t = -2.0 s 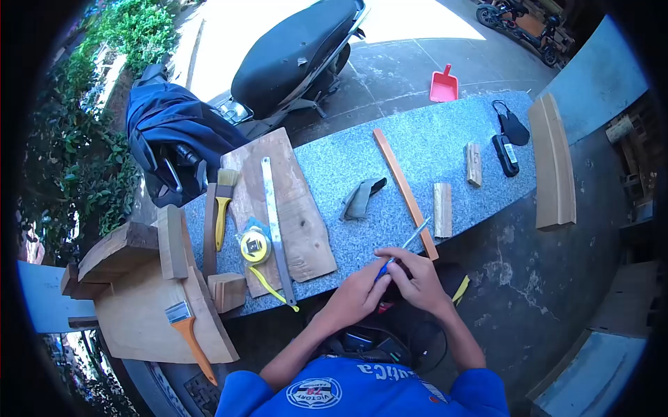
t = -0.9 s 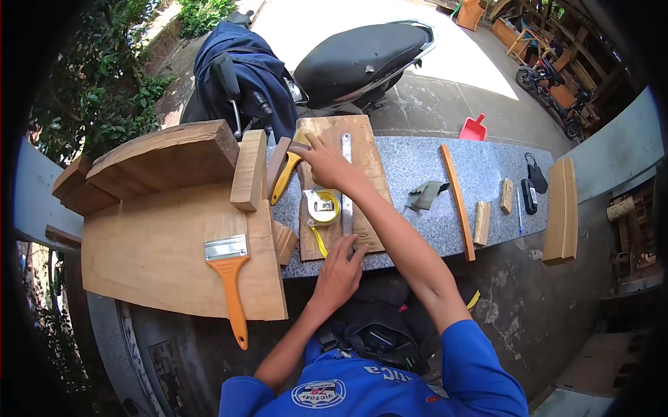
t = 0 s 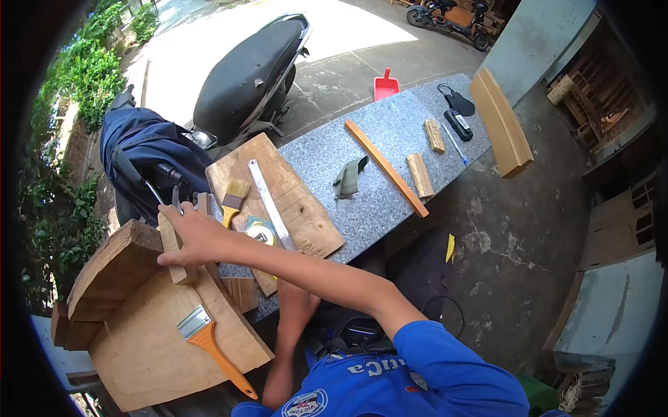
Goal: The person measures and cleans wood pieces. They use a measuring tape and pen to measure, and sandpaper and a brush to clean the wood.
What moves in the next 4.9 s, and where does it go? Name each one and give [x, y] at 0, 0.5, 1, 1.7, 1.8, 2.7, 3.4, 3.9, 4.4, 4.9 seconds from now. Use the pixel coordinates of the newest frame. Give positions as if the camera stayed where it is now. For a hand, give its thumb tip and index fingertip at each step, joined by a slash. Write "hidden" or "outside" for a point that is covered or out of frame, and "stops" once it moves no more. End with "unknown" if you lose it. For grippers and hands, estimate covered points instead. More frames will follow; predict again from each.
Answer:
wood block with rounded end: [175, 248] [241, 188] [338, 227] [330, 210] [332, 210] [352, 181] [348, 186] [363, 190] [355, 194] [347, 194]
folded gray-green sandpaper: [350, 177] [350, 177] [350, 177] [354, 172] [355, 167] [372, 165] [353, 177] [367, 177] [358, 182] [351, 181]
left hand: [320, 281]/[316, 262] [321, 280]/[315, 265] [355, 233]/[335, 208] [343, 216]/[327, 195] [351, 215]/[332, 195] [332, 155]/[342, 158] [343, 171]/[342, 171] [361, 179]/[357, 176] [351, 180]/[348, 177] [347, 185]/[344, 180]
right hand: [170, 263]/[166, 201] [245, 223]/[241, 162] [358, 232]/[341, 212] [366, 179]/[360, 165] [364, 177]/[361, 163] [382, 179]/[374, 146] [367, 180]/[355, 160] [385, 183]/[364, 164] [387, 184]/[360, 162] [378, 184]/[353, 163]

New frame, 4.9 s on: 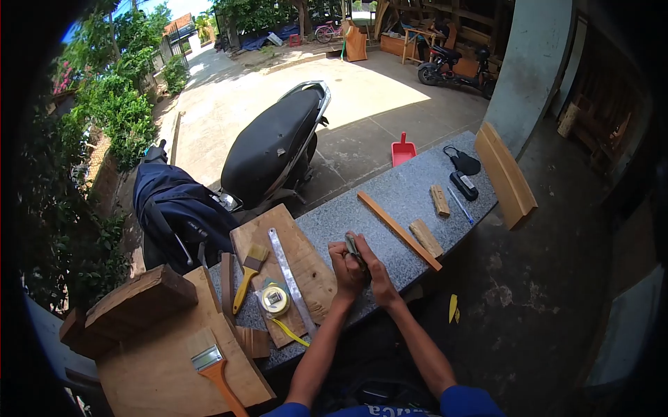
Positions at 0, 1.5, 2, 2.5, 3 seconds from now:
wood block with rounded end: [353, 261] [348, 243] [352, 247] [352, 247] [360, 244]
folded gray-green sandpaper: [354, 249] [357, 249] [362, 249] [361, 251] [370, 248]
left hand: [350, 253]/[349, 248] [334, 235]/[336, 230] [346, 231]/[344, 234] [338, 236]/[340, 237] [347, 224]/[349, 229]
right hand: [376, 252]/[356, 233] [361, 238]/[356, 226] [373, 238]/[364, 226] [365, 267]/[364, 233] [361, 269]/[365, 235]

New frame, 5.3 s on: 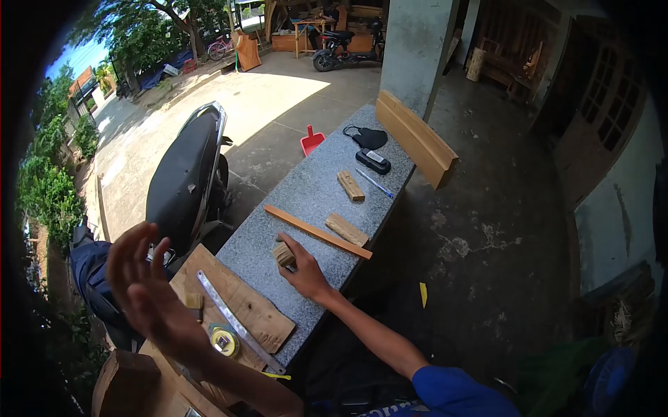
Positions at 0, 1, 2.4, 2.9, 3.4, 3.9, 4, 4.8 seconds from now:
wood block with rounded end: [284, 253] [274, 255] [277, 260] [275, 262] [280, 257] [265, 254] [267, 254] [270, 262]
folded gray-green sandpaper: [289, 248] [282, 256] [294, 262] [287, 264] [306, 249] [285, 253] [283, 253] [275, 256]
left hand: [130, 289]/[120, 228] [273, 250]/[271, 241] [261, 257]/[271, 252] [269, 258]/[274, 255] [247, 251]/[256, 243] [235, 250]/[261, 240] [237, 249]/[262, 240] [263, 257]/[264, 249]
right hand: [280, 267]/[283, 231] [295, 272]/[278, 237] [307, 273]/[286, 244] [303, 273]/[279, 242] [315, 259]/[306, 237] [286, 246]/[289, 228] [281, 249]/[284, 227] [285, 256]/[273, 237]

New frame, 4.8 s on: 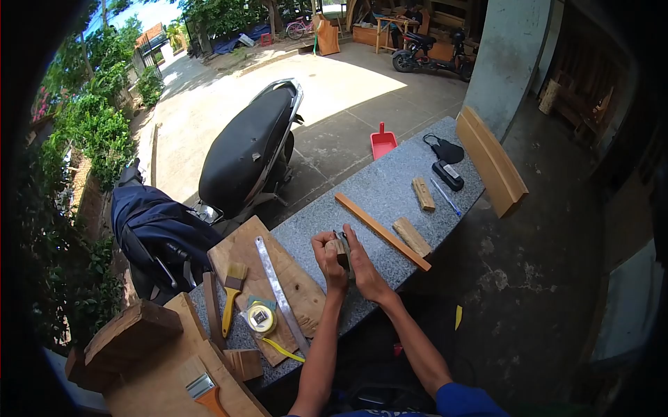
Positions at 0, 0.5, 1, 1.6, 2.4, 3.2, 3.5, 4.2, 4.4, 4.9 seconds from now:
wood block with rounded end: [336, 251] [335, 251] [346, 253] [360, 255] [352, 266] [351, 265] [356, 262] [356, 268] stops
folded gray-green sandpaper: [344, 247] [344, 253] [352, 244] [362, 236] [359, 253] [361, 253] [369, 259] [389, 243] [433, 216] [433, 217]
left hand: [331, 246]/[332, 238] [330, 248]/[331, 241] [338, 248]/[340, 240] [348, 239]/[351, 234] [336, 241]/[345, 249] [333, 238]/[348, 250] [337, 238]/[350, 247] [295, 277]/[285, 262] [288, 280]/[284, 266] [285, 279]/[279, 266]
right hand: [357, 250]/[346, 228] [352, 259]/[346, 232] [361, 248]/[354, 233] [369, 246]/[357, 242] [363, 258]/[364, 243] [374, 258]/[357, 237] [364, 264]/[357, 246] [379, 241]/[386, 248] [425, 215]/[434, 220] [414, 239]/[418, 227]

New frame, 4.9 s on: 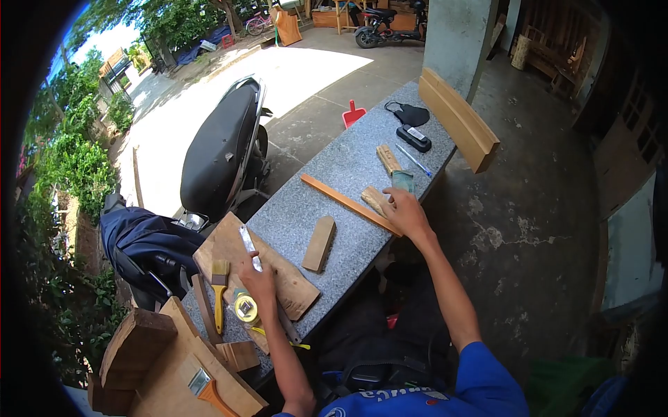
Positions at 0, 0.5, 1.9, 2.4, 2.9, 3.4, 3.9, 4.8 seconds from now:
steel ruler: [263, 283] [260, 265] [378, 185] [382, 190] stops
yellow tape measure: [245, 308] [245, 308] [246, 302] [310, 263] [346, 263] [351, 255] [350, 252] [372, 217]
left hand: [263, 266]/[256, 255] [260, 254]/[255, 245] [263, 306]/[236, 293] [333, 270]/[313, 243] [319, 259]/[320, 246] [326, 262]/[332, 256] [311, 259]/[312, 260] [284, 251]/[286, 253]
right hand: [381, 206]/[385, 194] [382, 206]/[383, 192] [400, 211]/[403, 201] [316, 297]/[312, 241] [349, 277]/[338, 249] [357, 272]/[347, 239] [356, 258]/[349, 237] [387, 226]/[376, 204]

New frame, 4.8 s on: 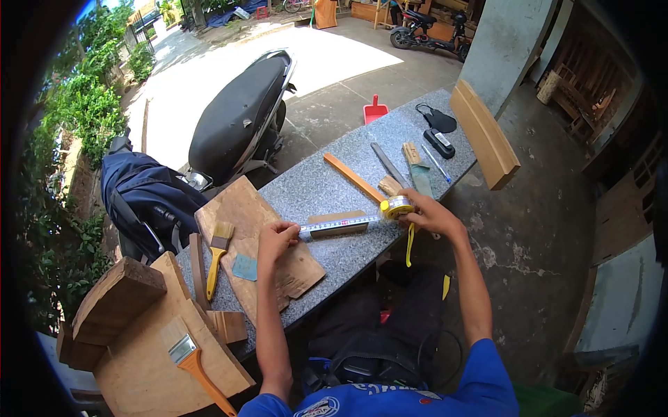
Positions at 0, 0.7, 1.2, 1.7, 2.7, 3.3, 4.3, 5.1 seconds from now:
yellow tape measure: [397, 207] [389, 209] [391, 211] [389, 203] [388, 201] [388, 204] [374, 278] [412, 250]
left hand: [297, 225]/[297, 227] [313, 222]/[309, 224] [315, 225]/[312, 218] [316, 226]/[312, 219] [316, 226]/[313, 220] [314, 224]/[311, 219] [334, 237]/[335, 225] [335, 221]/[346, 219]
right hand: [405, 220]/[400, 197] [400, 220]/[392, 195] [399, 221]/[395, 195] [395, 217]/[393, 190] [392, 214]/[393, 185] [391, 216]/[393, 187] [368, 290]/[357, 258] [404, 258]/[390, 240]

